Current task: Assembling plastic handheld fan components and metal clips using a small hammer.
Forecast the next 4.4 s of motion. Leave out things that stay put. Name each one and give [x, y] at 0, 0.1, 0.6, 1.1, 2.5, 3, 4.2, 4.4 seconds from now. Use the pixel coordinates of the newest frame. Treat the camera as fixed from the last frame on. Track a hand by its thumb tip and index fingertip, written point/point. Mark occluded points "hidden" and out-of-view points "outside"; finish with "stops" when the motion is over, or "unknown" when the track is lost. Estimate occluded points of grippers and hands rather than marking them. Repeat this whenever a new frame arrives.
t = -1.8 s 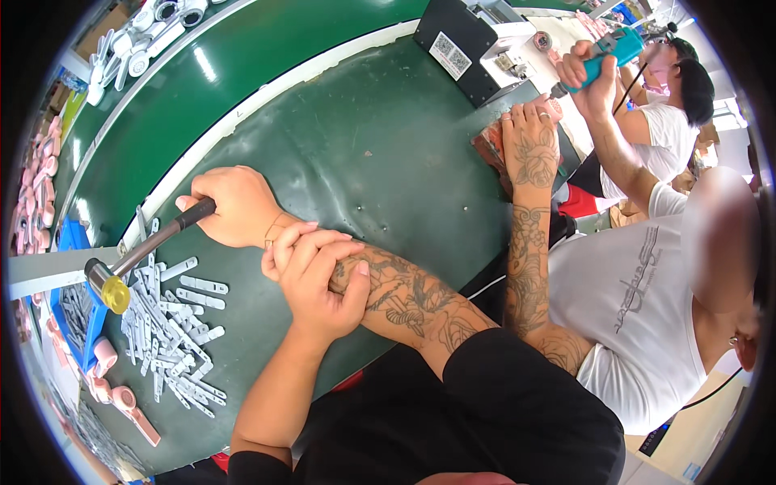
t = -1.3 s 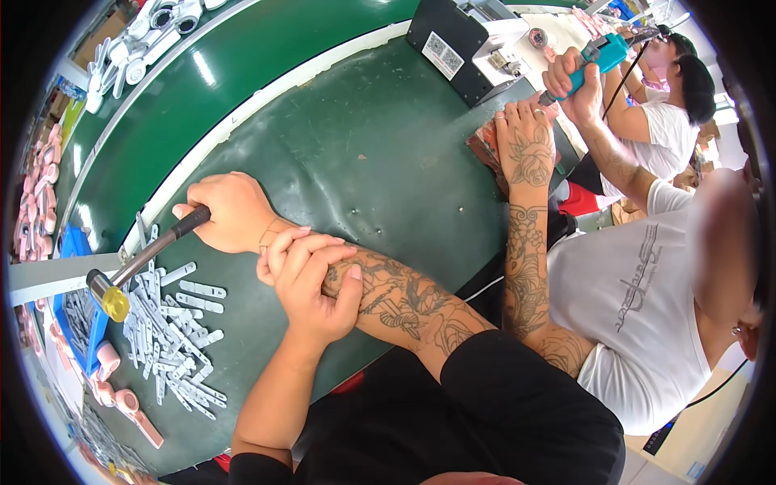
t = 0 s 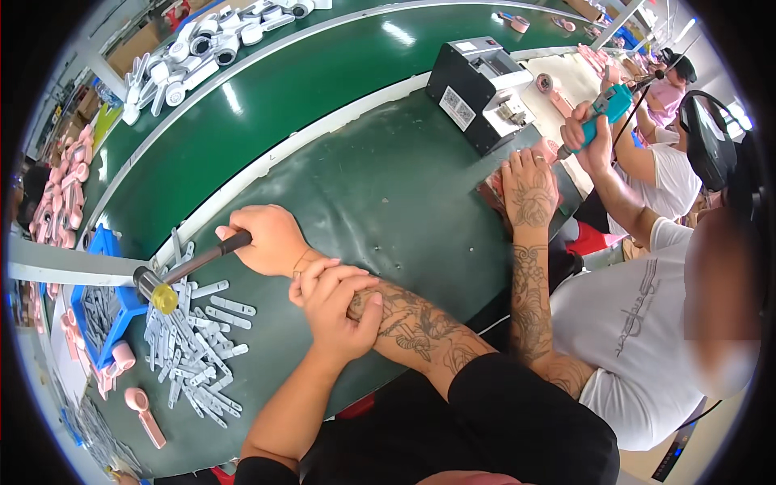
small hammer with yellow tip: [192, 264] [193, 264] [190, 265] [194, 264] [352, 37] [454, 234] [309, 394] [309, 394]
pink handheld fan: [544, 150] [544, 150] [544, 150] [544, 150] [544, 150] [338, 281] [333, 317] [335, 317]
left hand: [374, 296]/[371, 284] [376, 297]/[373, 285] [375, 298]/[371, 287] [377, 298]/[372, 286] [342, 248]/[318, 229] [316, 306]/[309, 296] [310, 357]/[300, 351] [310, 356]/[303, 352]
right hand: [219, 231]/[244, 237] [220, 230]/[246, 237] [217, 231]/[243, 238] [221, 229]/[246, 237] [317, 112]/[332, 95] [390, 251]/[395, 253] [345, 356]/[309, 345] [348, 355]/[310, 342]

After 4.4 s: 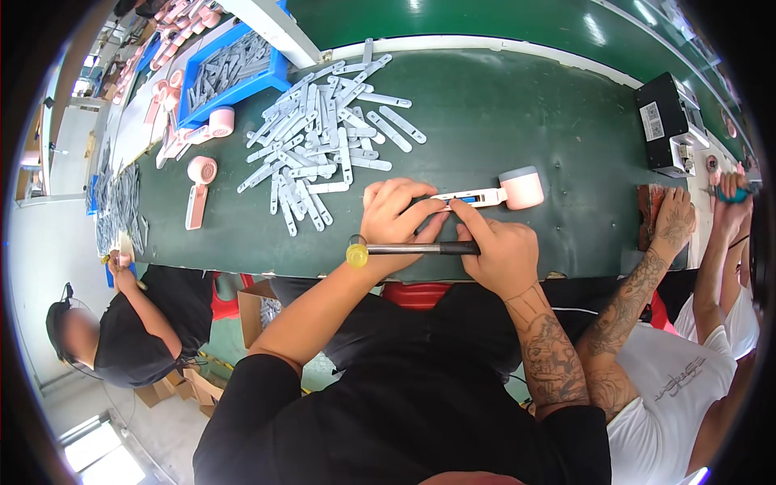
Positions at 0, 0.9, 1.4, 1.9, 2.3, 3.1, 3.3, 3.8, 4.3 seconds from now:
small hammer with yellow tip: [410, 249] [514, 150] [494, 149] [484, 150] [484, 147] [530, 97] [538, 134] [487, 117] [496, 87]
pink handheld fan: [487, 195] [478, 195] [483, 187] [479, 185] [475, 186] [475, 186] [468, 208] [513, 238] [560, 256]
gray fan handle cover strip: hidden [397, 133] [461, 190] [449, 187] [443, 188] [450, 192] [441, 210] [422, 186] [423, 190]
left hand: [437, 215]/[441, 204] [392, 137]/[396, 128] [449, 198]/[463, 180] [449, 189]/[452, 177] [449, 192]/[453, 180] [450, 193]/[455, 183] [444, 211]/[445, 202] [419, 188]/[422, 176] [415, 190]/[418, 183]
right hand: [470, 238]/[453, 200] [507, 194]/[521, 160] [487, 194]/[510, 162] [482, 193]/[506, 161] [488, 190]/[515, 157] [523, 140]/[533, 123] [520, 184]/[530, 170] [493, 168]/[505, 153] [501, 142]/[513, 134]

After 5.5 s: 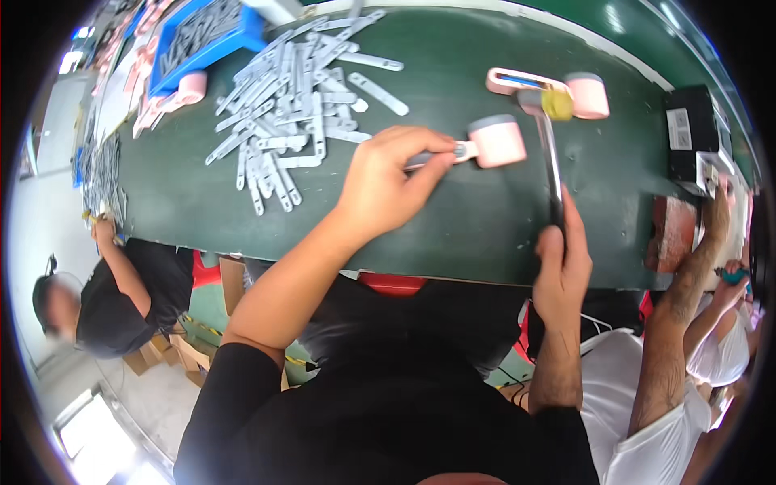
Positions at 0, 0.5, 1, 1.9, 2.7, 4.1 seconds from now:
small hammer with yellow tip: [550, 164] [539, 174] [509, 186] [453, 185] [494, 139] [562, 71]
pink handheld fan: [473, 148] [456, 148] [449, 149] [444, 150] [397, 133] [151, 172]
pink handheld fan: [549, 89] [549, 89] [549, 89] [549, 89] [549, 89] [494, 137]
gray fan handle cover strip: [441, 154] [430, 155] [428, 150] [433, 152] [370, 146] hidden
left hand: [448, 158]/[447, 149] [441, 159]/[434, 152] [439, 160]/[434, 128] [416, 171]/[394, 124] [376, 154]/[368, 137] [357, 108]/[361, 96]
right hand: [549, 228]/[555, 190] [541, 253]/[546, 212] [530, 253]/[533, 207] [486, 252]/[481, 203] [536, 191]/[544, 175] [525, 120]/[536, 112]

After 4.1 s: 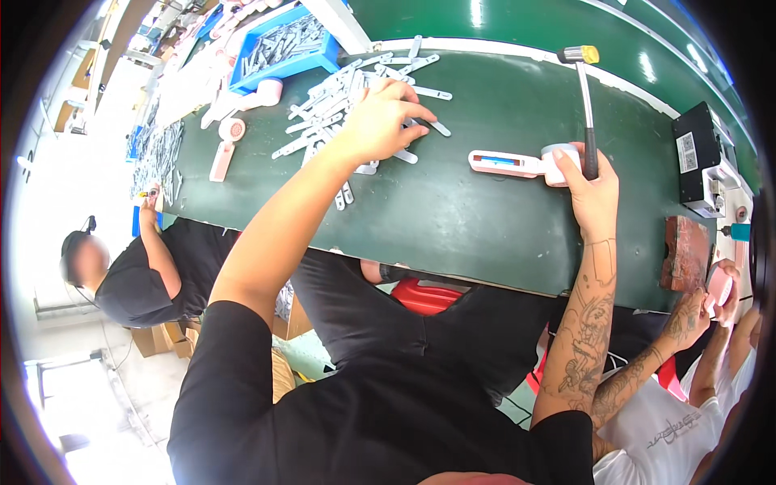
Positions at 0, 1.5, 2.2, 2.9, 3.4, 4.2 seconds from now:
small hammer with yellow tip: [587, 109] [563, 114] [565, 196] [594, 196] [519, 185] [629, 172]
gray fan handle cover strip: [432, 122] [502, 169] [501, 169] [498, 165] [503, 168] [516, 171]
left hand: [421, 131]/[425, 121] [501, 172]/[509, 163] [510, 175]/[511, 167] [490, 180]/[489, 146] [490, 183]/[489, 146] [510, 183]/[517, 157]
right hand: [557, 150]/[567, 147] [538, 161]/[556, 160] [579, 252]/[587, 219] [579, 265]/[594, 229] [535, 254]/[538, 209] [608, 206]/[605, 216]

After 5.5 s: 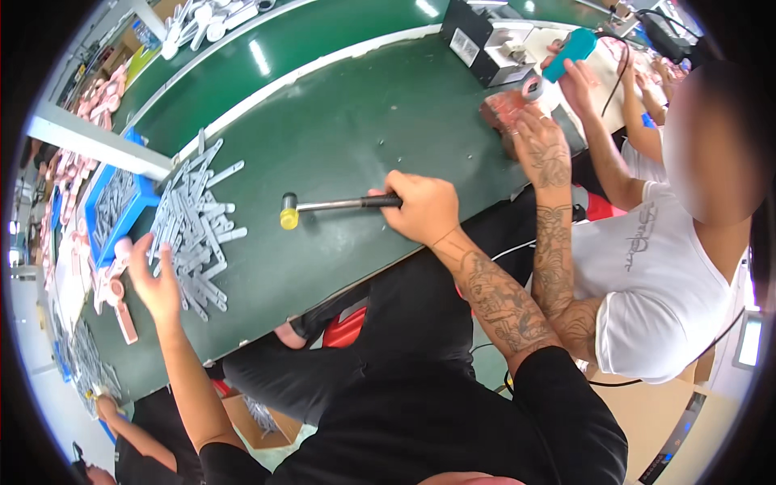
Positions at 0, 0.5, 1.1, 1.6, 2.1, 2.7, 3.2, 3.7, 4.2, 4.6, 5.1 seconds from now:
small hammer with yellow tip: [339, 204] [329, 206] [333, 215] [335, 215] [338, 204] [401, 211] [372, 204] [358, 209] [358, 202] [355, 203] [356, 194]
pile of gray cover strips: [192, 224] [190, 218] [196, 244] [199, 238] [197, 238] [197, 238] [197, 238] [197, 238] [199, 234] [208, 237] [198, 237]
dark gray plastic strip: hidden hidden hidden hidden [148, 180] [314, 191] hidden hidden hidden hidden hidden
gray fan handle cover strip: [201, 141] [201, 141] [201, 141] [201, 141] [201, 141] [201, 141] [201, 141] [201, 165] hidden hidden hidden
left hand: [161, 249]/[147, 236] [211, 228]/[198, 206] [197, 202]/[191, 184] [185, 200]/[181, 193] [138, 184]/[143, 176] [321, 174]/[325, 173] [237, 141]/[227, 143] [205, 187]/[197, 167] [222, 241]/[199, 208] [228, 179]/[206, 161] [220, 298]/[205, 294]
right hand: [374, 193]/[397, 193] [368, 192]/[389, 195] [372, 197]/[394, 204] [373, 198]/[395, 202] [375, 190]/[396, 193] [398, 190]/[420, 194] [387, 188]/[414, 191] [383, 190]/[409, 193] [381, 186]/[407, 188] [379, 187]/[405, 189] [379, 182]/[400, 181]

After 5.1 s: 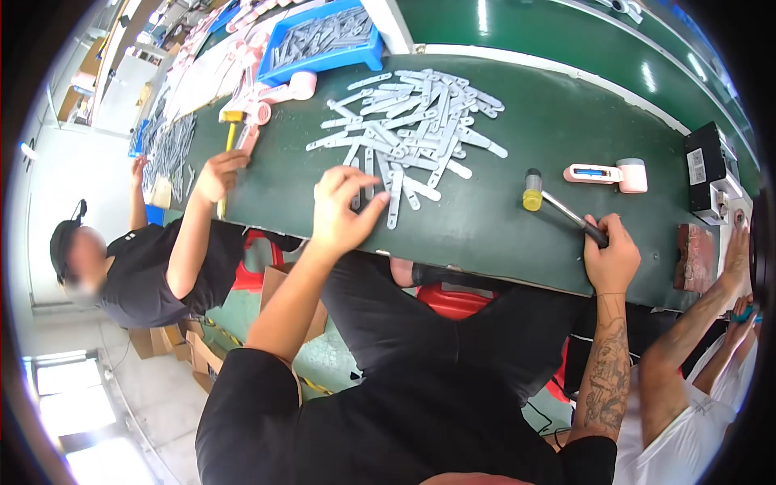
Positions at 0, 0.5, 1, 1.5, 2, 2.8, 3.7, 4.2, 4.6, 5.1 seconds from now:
small hammer with yellow tip: [566, 212] [644, 114] [632, 185] [530, 165] [549, 204] [550, 266] [477, 259] [642, 187] [609, 188] [616, 196]
pink handheld fan: [609, 176] [609, 176] [567, 242] [508, 236] [497, 235] [493, 241] [479, 236] [492, 236] [571, 218] [308, 167]
gray fan handle cover strip: hidden [368, 209] [464, 211] [488, 234] [479, 236] [484, 236] [479, 233] [483, 232] [550, 201] [304, 182]
left hand: [386, 197]/[375, 183] [373, 216]/[387, 204] [454, 222]/[465, 210] [482, 234]/[487, 225] [486, 239]/[487, 230] [490, 240]/[486, 232] [465, 248]/[455, 202] [481, 255]/[484, 215] [548, 222]/[545, 187] [323, 186]/[301, 187]
right hand: [590, 219]/[604, 232] [640, 151]/[648, 146] [600, 216]/[602, 219] [518, 208]/[530, 211] [557, 256]/[564, 225] [555, 314]/[561, 276] [509, 307]/[500, 268] [627, 217]/[638, 208] [619, 216]/[623, 209] [624, 223]/[628, 219]

